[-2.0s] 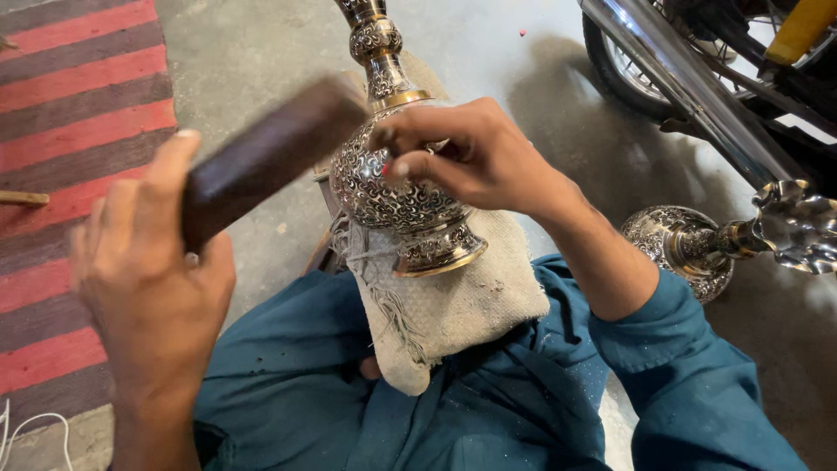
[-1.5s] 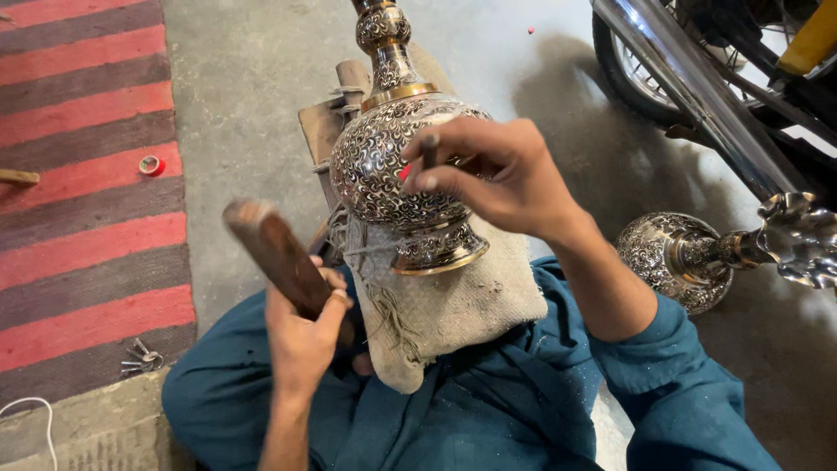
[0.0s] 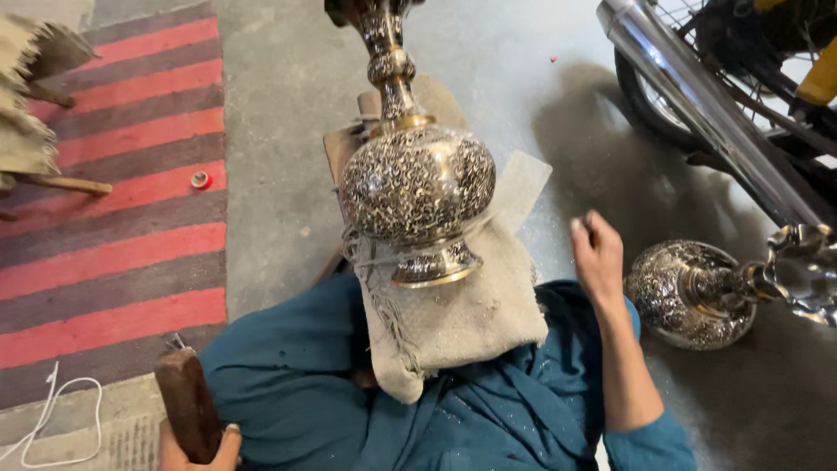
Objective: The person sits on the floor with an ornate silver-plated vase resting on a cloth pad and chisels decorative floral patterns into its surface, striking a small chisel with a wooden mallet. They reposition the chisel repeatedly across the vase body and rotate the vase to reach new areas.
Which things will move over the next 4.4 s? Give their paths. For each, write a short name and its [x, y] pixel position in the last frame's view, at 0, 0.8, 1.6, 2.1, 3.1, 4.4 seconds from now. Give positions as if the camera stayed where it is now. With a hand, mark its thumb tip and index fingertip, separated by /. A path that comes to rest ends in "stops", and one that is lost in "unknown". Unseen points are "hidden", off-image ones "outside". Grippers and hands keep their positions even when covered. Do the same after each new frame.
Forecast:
dark wooden mallet: [191, 412] [206, 354] [287, 335] [262, 271] [293, 171] [241, 149]
small metal chisel: [588, 230] [610, 371] [444, 177] [412, 175] [406, 180] [400, 180]
left hand: [237, 417]/[196, 394] [237, 351]/[194, 343] [311, 365]/[275, 327] [304, 309]/[273, 263] [251, 206]/[267, 114] [254, 189]/[244, 95]
right hand: [573, 218]/[585, 239] [588, 365]/[608, 369] [444, 200]/[439, 171] [414, 194]/[405, 162] [406, 202]/[397, 179] [404, 197]/[392, 165]

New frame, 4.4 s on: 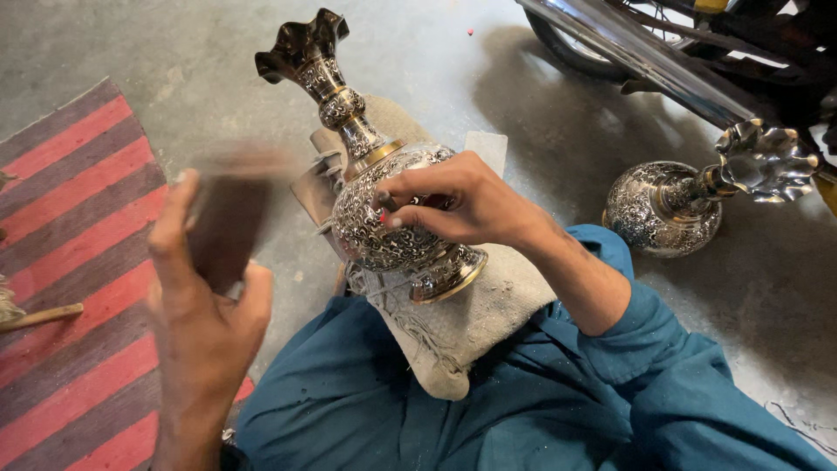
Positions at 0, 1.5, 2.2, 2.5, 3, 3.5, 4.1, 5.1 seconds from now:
dark wooden mallet: [229, 233] [281, 236] [288, 338] [319, 310] [261, 272] [284, 251] [210, 255] [260, 239]
left hand: [252, 264]/[217, 183] [245, 277]/[244, 198] [365, 316]/[328, 300] [370, 320]/[343, 301] [279, 311]/[227, 267] [267, 287]/[223, 217] [253, 285]/[206, 220] [257, 273]/[203, 205]
right hand: [394, 220]/[373, 195] [396, 225]/[382, 206] [409, 207]/[395, 184] [391, 224]/[369, 199] [390, 231]/[363, 203] [390, 227]/[365, 205] [390, 231]/[364, 208] [390, 220]/[366, 200]

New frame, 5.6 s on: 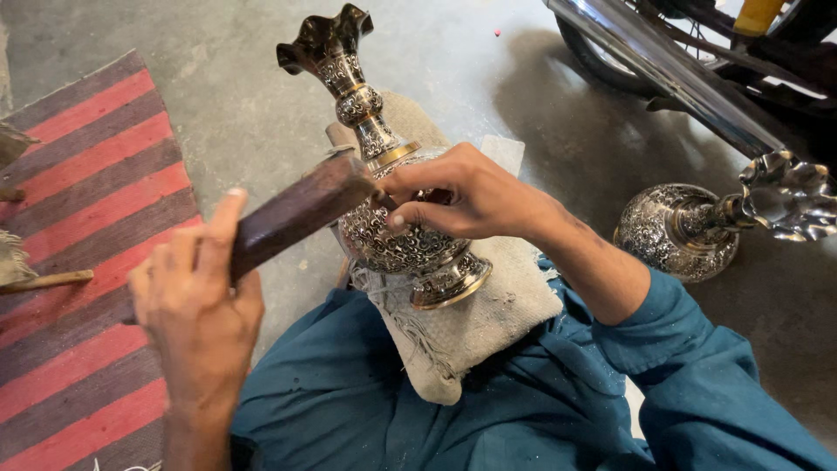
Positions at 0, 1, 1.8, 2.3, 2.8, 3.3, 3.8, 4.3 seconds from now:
dark wooden mallet: [277, 225] [267, 242] [229, 233] [277, 235] [298, 230] [277, 229] [238, 243] [235, 243]
left hand: [246, 262]/[229, 192] [295, 280]/[251, 238] [275, 271]/[217, 202] [281, 271]/[228, 216] [274, 274]/[250, 206] [266, 263]/[229, 210] [266, 269]/[219, 207] [278, 280]/[244, 255]

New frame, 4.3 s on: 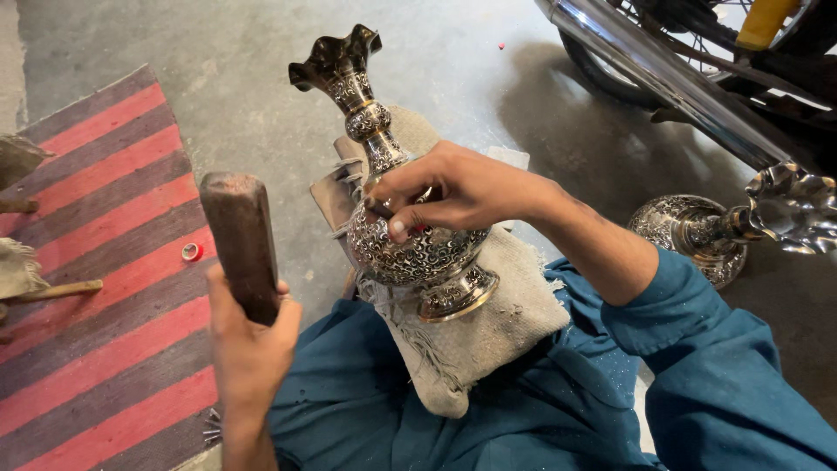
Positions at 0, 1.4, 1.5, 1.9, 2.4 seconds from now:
dark wooden mallet: [245, 255] [286, 252] [263, 251] [314, 242] [294, 239]
left hand: [286, 291]/[253, 266] [297, 298]/[255, 244] [296, 295]/[248, 241] [295, 290]/[266, 209] [280, 276]/[242, 215]
right hand: [397, 235]/[368, 204] [405, 232]/[380, 201] [405, 230]/[380, 198] [403, 235]/[383, 212] [405, 235]/[389, 217]

